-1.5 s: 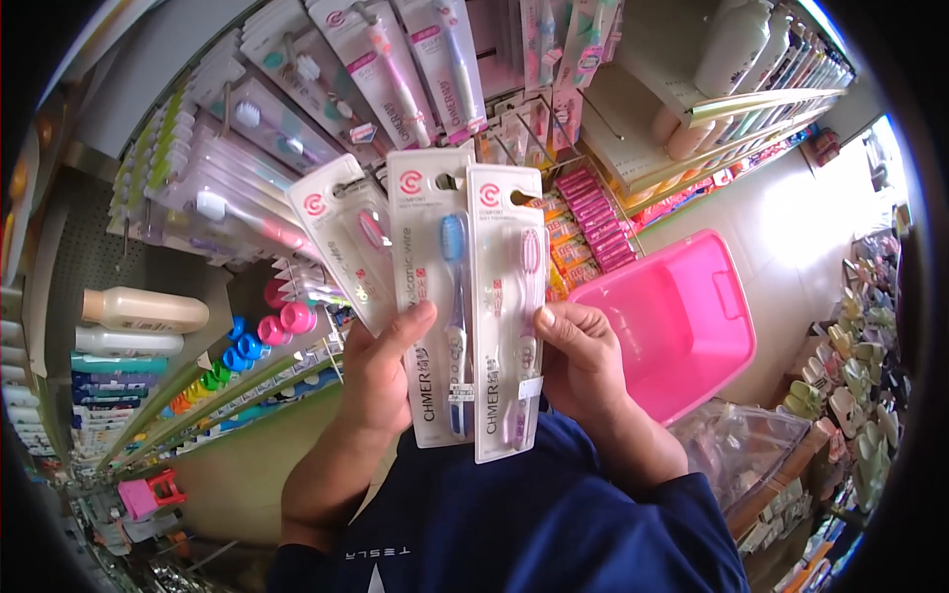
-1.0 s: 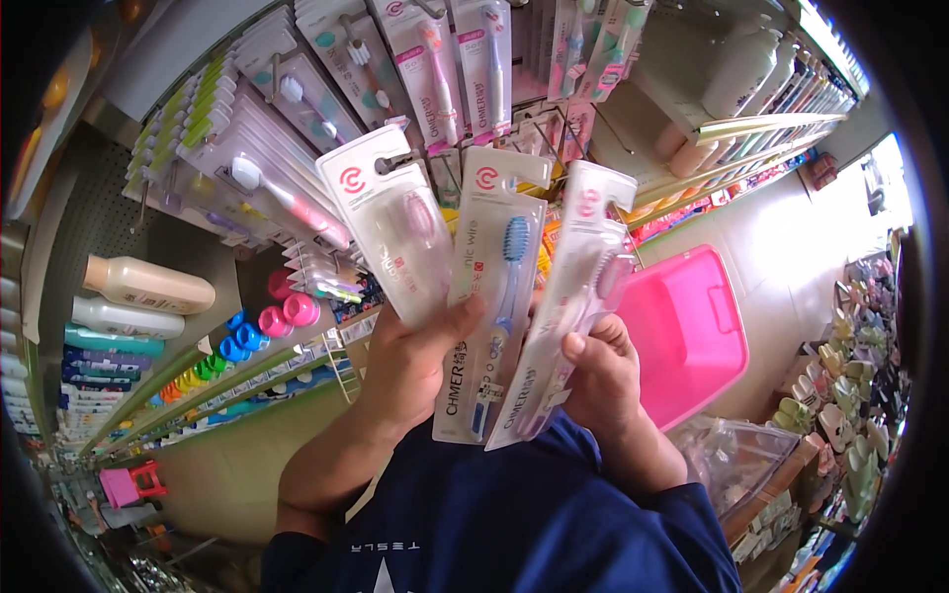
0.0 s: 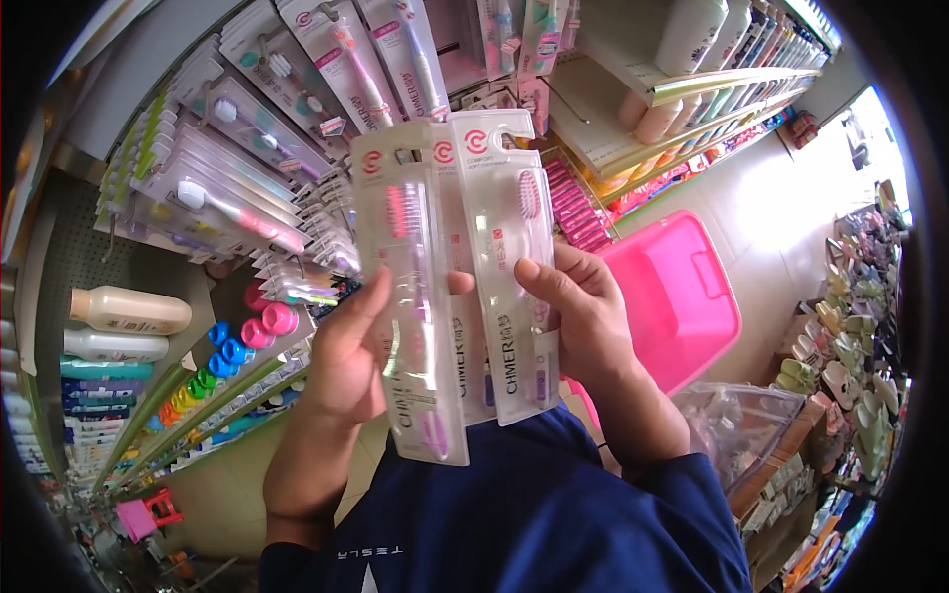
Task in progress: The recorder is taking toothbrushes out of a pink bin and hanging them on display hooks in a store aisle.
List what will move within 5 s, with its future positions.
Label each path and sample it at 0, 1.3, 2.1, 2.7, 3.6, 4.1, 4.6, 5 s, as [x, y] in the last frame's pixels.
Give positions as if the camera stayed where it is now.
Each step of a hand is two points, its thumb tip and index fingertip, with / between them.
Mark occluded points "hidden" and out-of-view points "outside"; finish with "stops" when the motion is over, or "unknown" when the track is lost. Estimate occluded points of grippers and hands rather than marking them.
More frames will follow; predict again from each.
pink CHMER toothbrush pack: [512, 267] [464, 232] [489, 122] [456, 73] [422, 37] outside stops
blue CHMER toothbrush pack: [463, 296] hidden [399, 241] [401, 247] [423, 253] [422, 257] [420, 255] [427, 248]
pink CHMER toothbrush pack: [411, 296] [414, 229] [387, 260] [391, 267] [412, 271] [411, 277] [413, 273] [421, 262]
left hand: [363, 265]/[442, 258] [406, 234]/[439, 209] [374, 298]/[388, 260] [376, 296]/[398, 268] [404, 302]/[412, 275] [403, 306]/[403, 281] [403, 302]/[407, 276] [410, 293]/[426, 273]
right hand: [524, 261]/[500, 266] [533, 288]/[498, 305] [552, 224]/[539, 204] [516, 133]/[505, 137] [470, 83]/[470, 92] [470, 45]/[492, 16] outside outside

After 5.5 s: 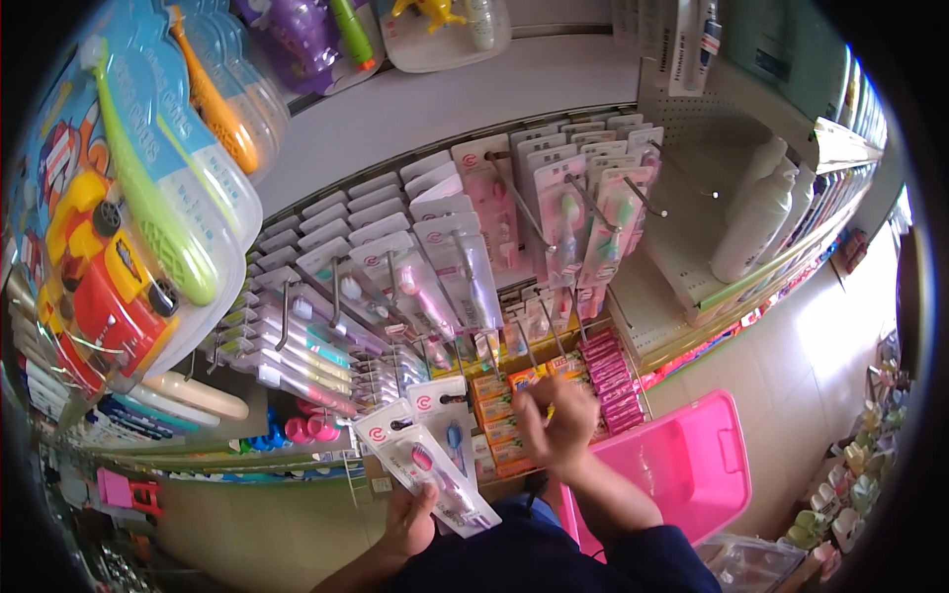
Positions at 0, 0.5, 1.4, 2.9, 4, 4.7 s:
blue CHMER toothbrush pack: [451, 439] [469, 376] [437, 467] [539, 301] [510, 241] [510, 241]
pink CHMER toothbrush pack: [426, 468] [465, 426] [528, 274] [482, 175] [482, 175] hidden
pink plastic bin: [667, 474] [667, 474] [667, 474] [667, 474] [667, 474] [648, 512]
left hand: [429, 486]/[440, 453] [459, 435]/[474, 408] [450, 497]/[458, 476] [509, 494]/[509, 458] [474, 507]/[473, 485] [408, 552]/[406, 550]
right hand: [520, 391]/[525, 393] [555, 474]/[521, 479] [556, 346]/[551, 344] [547, 397]/[553, 384] [527, 346]/[535, 344] [563, 457]/[562, 458]

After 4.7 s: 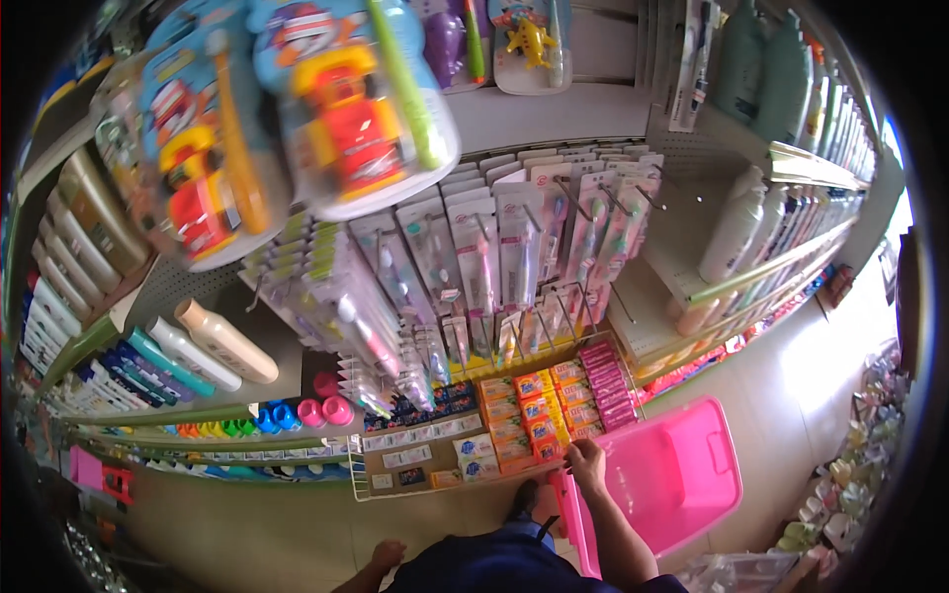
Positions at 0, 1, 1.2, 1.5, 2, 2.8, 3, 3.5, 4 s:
small pink children's toothbrush packs: hidden [597, 298] [597, 298] [597, 298] [598, 292] [606, 311] [615, 332] [633, 361] [524, 465]
left hand: [403, 551]/[401, 550] [400, 557]/[401, 558] [409, 516]/[410, 515] [418, 528]/[414, 524] [490, 517]/[487, 513] [466, 527]/[463, 526] [472, 530]/[469, 528] [528, 496]/[527, 489] [533, 488]/[533, 479]
right hand: [570, 447]/[568, 449] [581, 561]/[595, 554] [574, 546]/[592, 537] [587, 508]/[592, 510] [594, 306]/[612, 288] [606, 320]/[609, 310] [617, 342]/[618, 335] [626, 373]/[626, 366] [584, 340]/[588, 329]

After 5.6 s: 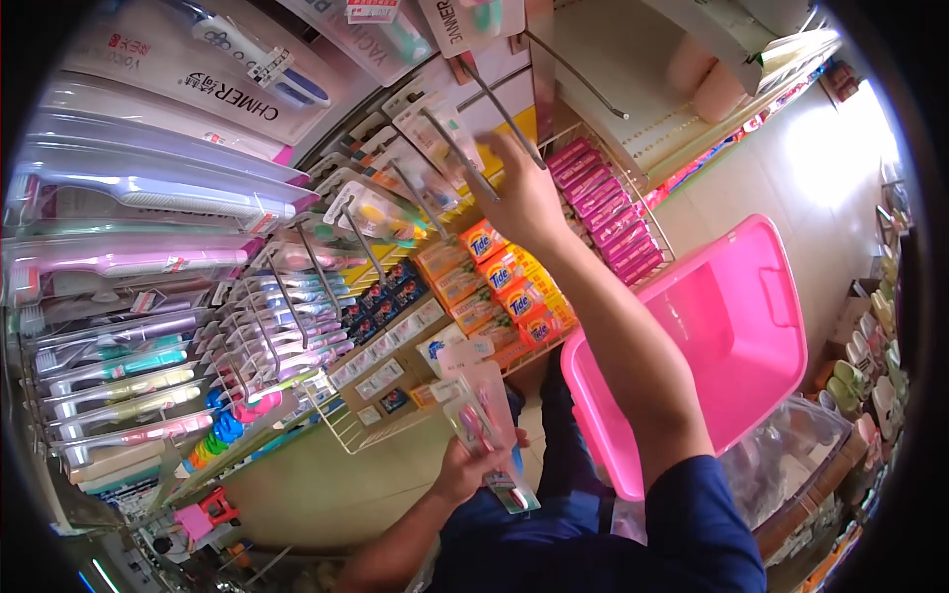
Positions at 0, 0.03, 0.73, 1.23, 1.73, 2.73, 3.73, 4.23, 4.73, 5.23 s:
small pink children's toothbrush packs: [480, 382] [480, 385] [483, 395] [500, 405] [496, 404] [462, 399] [501, 376] [605, 379] [676, 338] [712, 295]
slim clear children's toothbrush pack: [482, 442] [482, 443] [478, 442] [493, 449] [488, 447] [448, 432] [485, 416] [599, 404] [670, 351] [698, 295]
white children's toothbrush packs: [440, 141] [440, 141] [478, 175] [480, 197] [478, 168] [481, 432] [511, 419] [612, 394] [676, 344] [707, 296]
green children's toothbrush pack: hidden hidden hidden hidden hidden hidden [575, 377] [620, 345] [683, 328] hidden
left hand: [505, 450]/[508, 424] [505, 453]/[507, 426] [505, 456]/[507, 432] [520, 464]/[523, 442] [516, 462]/[520, 442] [487, 446]/[476, 419] [499, 413]/[509, 396] [608, 408]/[598, 370] [566, 448]/[566, 426] [573, 448]/[570, 428]
right hand: [478, 179]/[489, 156] [468, 167]/[480, 141] [488, 184]/[471, 148] [489, 209]/[465, 167] [490, 184]/[494, 138] [486, 268]/[494, 258] [576, 374]/[570, 378] [591, 427]/[620, 371] [667, 337]/[687, 328] [693, 286]/[714, 270]

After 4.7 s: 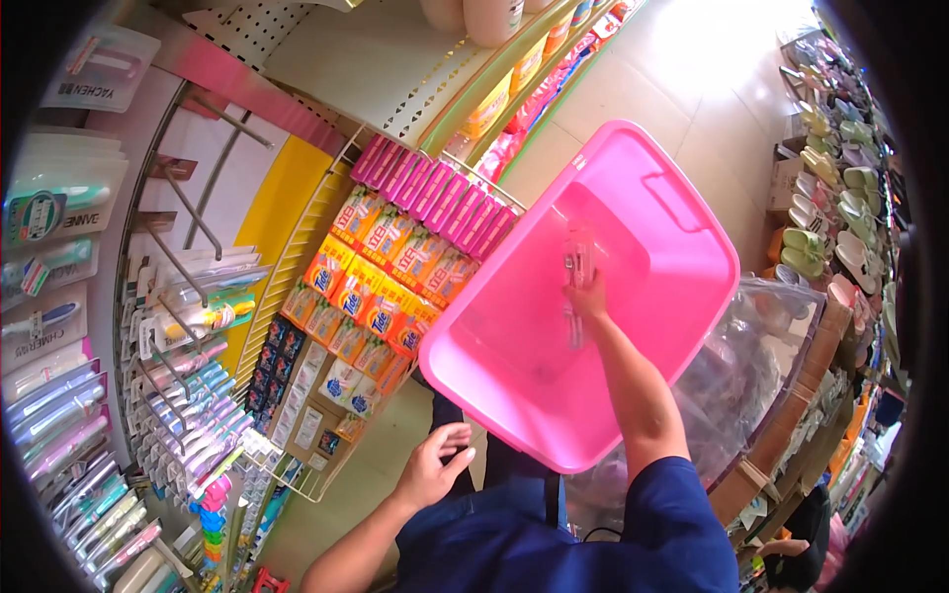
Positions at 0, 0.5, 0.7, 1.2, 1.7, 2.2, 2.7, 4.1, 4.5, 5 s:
small pink children's toothbrush packs: [580, 279] [590, 228] stops
slim clear children's toothbrush pack: [575, 296] [567, 238] [567, 258] stops
white children's toothbrush packs: [578, 288] [580, 236] [578, 247] stops
orange-and-blue carded toothbrush pack: [208, 271] [208, 271] [208, 271] [197, 280] [215, 298] [318, 396] [406, 454] [390, 452] [384, 467] [383, 463]
orange-and-blue carded toothbrush pack: hidden hidden hidden hidden [176, 286] [176, 286] [176, 286] [246, 363] [338, 457] [372, 446]
left hand: [468, 451]/[464, 428] [476, 449]/[470, 428] [467, 459]/[460, 437] [431, 472]/[425, 453] [416, 457]/[411, 438] [388, 464]/[355, 429] [416, 472]/[420, 461] [402, 466]/[402, 453] [387, 467]/[375, 444] [408, 476]/[398, 453]
right hand: [566, 283]/[586, 265] [556, 232]/[573, 204] [350, 295]/[340, 275] [213, 289]/[201, 275] [208, 305]/[195, 276] [329, 417]/[293, 389] [210, 272]/[200, 235] [266, 345]/[243, 331] [306, 454]/[324, 428] [197, 271]/[206, 235]

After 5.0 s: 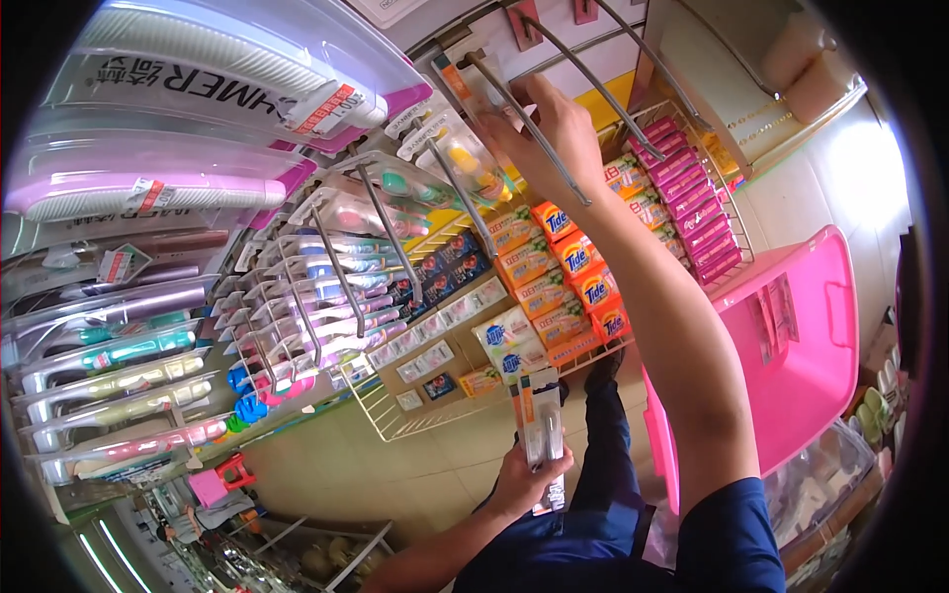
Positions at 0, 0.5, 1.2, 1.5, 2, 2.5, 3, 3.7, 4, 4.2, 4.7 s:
orange-and-blue carded toothbrush pack: [540, 437] [528, 428] [597, 380] [713, 394] [741, 316] [748, 330] stops
orange-and-blue carded toothbrush pack: [538, 415] [526, 406] [605, 392] [718, 400] [742, 319] [753, 328] stops
orange-and-blue carded toothbrush pack: [486, 96] [562, 194] [619, 410] [728, 402] [744, 321] [759, 326] stops
yellow children's toothbrush packs: [463, 163] [463, 163] [463, 163] [463, 163] [463, 163] [463, 163] [448, 154] [479, 169] [517, 228] [523, 247] [496, 383]
left hand: [567, 461]/[560, 433] [552, 451]/[545, 425] [606, 415]/[609, 376] [710, 455]/[699, 402] [635, 455]/[635, 427] [632, 455]/[631, 430] [570, 459]/[568, 437] [569, 458]/[569, 436] [563, 439]/[564, 420] [532, 379]/[527, 354] [554, 430]/[542, 391]
right hand: [492, 122]/[519, 95] [557, 202]/[573, 160] [596, 427]/[626, 380] [694, 417]/[700, 391] [734, 333]/[748, 320] [628, 291]/[642, 256] [422, 178]/[461, 95] [465, 191]/[485, 127] [492, 233]/[514, 176] [508, 268]/[526, 199] [498, 421]/[508, 329]

